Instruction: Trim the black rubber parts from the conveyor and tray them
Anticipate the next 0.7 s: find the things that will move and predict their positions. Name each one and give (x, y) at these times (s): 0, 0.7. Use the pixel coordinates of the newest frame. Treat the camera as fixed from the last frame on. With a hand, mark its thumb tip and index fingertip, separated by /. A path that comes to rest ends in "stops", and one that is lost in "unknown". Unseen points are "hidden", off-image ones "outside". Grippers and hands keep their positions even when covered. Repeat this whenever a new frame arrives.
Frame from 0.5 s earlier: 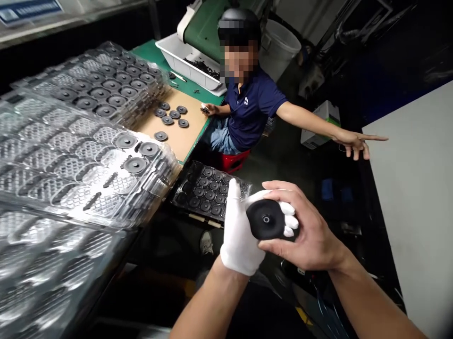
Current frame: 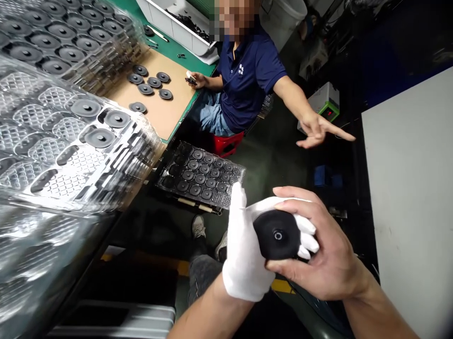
black rubber disc with center hole: (277, 235) (285, 243)
left hand: (246, 184)/(300, 203) (254, 185)/(324, 214)
right hand: (270, 263)/(281, 207) (275, 270)/(290, 214)

